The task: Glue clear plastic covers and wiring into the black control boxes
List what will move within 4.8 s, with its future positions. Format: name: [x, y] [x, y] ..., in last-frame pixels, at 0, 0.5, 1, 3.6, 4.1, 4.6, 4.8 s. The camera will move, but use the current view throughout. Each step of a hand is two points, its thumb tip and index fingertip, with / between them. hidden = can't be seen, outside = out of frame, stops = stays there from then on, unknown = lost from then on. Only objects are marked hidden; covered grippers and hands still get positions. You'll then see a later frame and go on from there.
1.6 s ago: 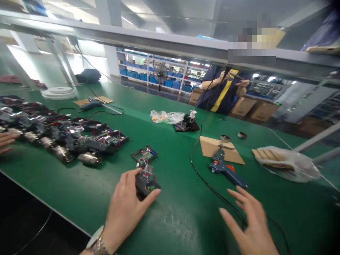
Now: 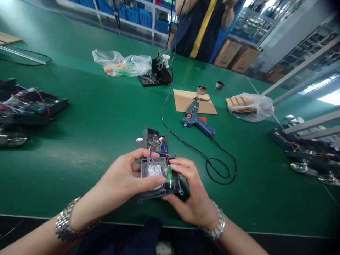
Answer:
black control box with metal valve: [160, 180] [159, 169] [159, 167] [149, 165] [150, 164] [155, 167] [157, 165]
blue hot glue gun: [194, 119] [193, 118] [215, 103] hidden hidden hidden [216, 125]
clear plastic cover: [157, 168] [156, 147] [156, 146] [149, 159] [150, 159] [150, 155] [152, 152]
left hand: [168, 179]/[158, 159] [166, 150]/[163, 152] [162, 147]/[164, 149] [157, 159]/[158, 153] [158, 158]/[158, 153] [156, 151]/[158, 147] [158, 151]/[159, 147]
right hand: [165, 195]/[172, 168] [195, 133]/[197, 120] [203, 113]/[205, 112] unknown

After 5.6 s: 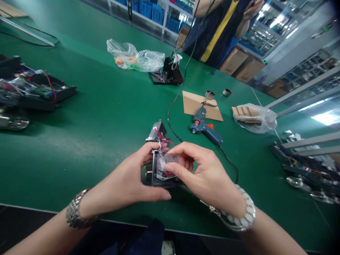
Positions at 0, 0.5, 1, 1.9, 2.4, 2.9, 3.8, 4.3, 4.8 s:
black control box with metal valve: [167, 171] [165, 173] [163, 174] [161, 175] [172, 168] [174, 171] [168, 170] stops
clear plastic cover: [169, 164] [164, 169] [164, 171] [167, 171] [172, 160] [180, 149] [177, 142] [176, 140] [172, 139]
left hand: [173, 193]/[167, 150] [163, 192]/[158, 153] [161, 195]/[156, 155] [161, 197]/[161, 153] [179, 175]/[175, 157] [186, 148]/[178, 157] [182, 143]/[179, 155] [180, 139]/[181, 153] [176, 138]/[181, 148]
right hand: [163, 168]/[165, 161] [166, 181]/[163, 173] [167, 184]/[164, 176] [168, 180]/[170, 170] [170, 158]/[173, 161] [191, 168]/[192, 169] [174, 152]/[170, 155] [174, 149]/[170, 152] [176, 150]/[168, 152]

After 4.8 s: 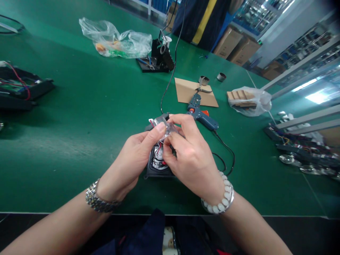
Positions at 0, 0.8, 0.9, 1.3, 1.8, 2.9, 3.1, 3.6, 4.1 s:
black control box with metal valve: [160, 160] [167, 161] [167, 162] [168, 159] [164, 162] [159, 164] stops
clear plastic cover: [164, 127] [168, 135] [168, 135] [169, 144] [165, 158] [160, 161] [159, 163] [163, 167] [161, 167]
left hand: [167, 125]/[174, 136] [174, 153]/[170, 140] [173, 150]/[169, 140] [168, 147]/[164, 145] [160, 183]/[160, 138] [165, 183]/[154, 147] [170, 181]/[160, 148] stops
right hand: [168, 139]/[161, 141] [186, 137]/[182, 132] [180, 131]/[175, 123] [163, 149]/[171, 145] [166, 165]/[170, 157] [167, 170]/[163, 167] [171, 173]/[163, 169] [166, 147]/[160, 149] [174, 142]/[164, 151]

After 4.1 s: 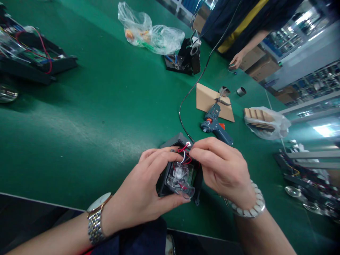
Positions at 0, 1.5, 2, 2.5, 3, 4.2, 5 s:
black control box with metal valve: [181, 178] [181, 177] [181, 177] [185, 179] [186, 181] [187, 182] [185, 185]
clear plastic cover: [181, 181] [182, 178] [182, 177] [184, 180] [183, 184] [184, 185] [179, 190]
left hand: [187, 197]/[183, 161] [184, 189]/[183, 159] [184, 188]/[185, 159] [182, 191]/[184, 161] [181, 193]/[183, 163] [184, 175]/[179, 160] [184, 179]/[177, 160]
right hand: [200, 156]/[189, 164] [193, 160]/[192, 159] [194, 154]/[192, 156] [202, 172]/[207, 162] [186, 178]/[200, 155] [191, 173]/[193, 168] [199, 176]/[192, 172]

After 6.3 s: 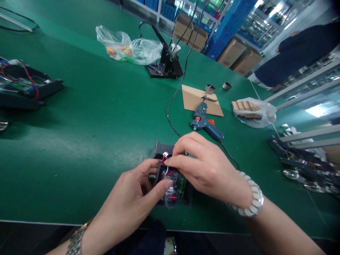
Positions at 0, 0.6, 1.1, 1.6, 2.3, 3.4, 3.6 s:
black control box with metal valve: [173, 184] [181, 179] [183, 173] [187, 174] [191, 182] [195, 185] [197, 189]
clear plastic cover: [170, 191] [171, 188] [171, 183] stops
left hand: [171, 180]/[166, 167] [171, 175]/[167, 168] [174, 171]/[169, 166] [174, 170]/[168, 165] [174, 171]/[167, 165] [177, 176]/[170, 159] [176, 175]/[167, 160]
right hand: [173, 164]/[169, 165] [168, 166]/[169, 168] [175, 159]/[172, 162] [178, 154]/[173, 157] [169, 157]/[162, 158] [201, 156]/[202, 157] [180, 181]/[178, 173]

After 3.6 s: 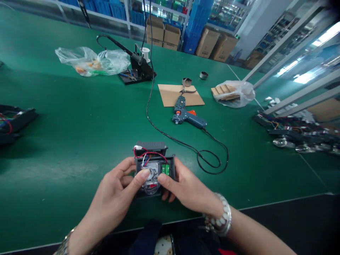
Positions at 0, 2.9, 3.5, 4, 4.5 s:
black control box with metal valve: [155, 177] [266, 129] stops
black control box with metal valve: [8, 125] hidden [30, 177] [158, 170] [159, 180]
clear plastic cover: hidden outside [71, 154] [159, 154] [161, 156]
left hand: [151, 171]/[148, 159] outside unknown

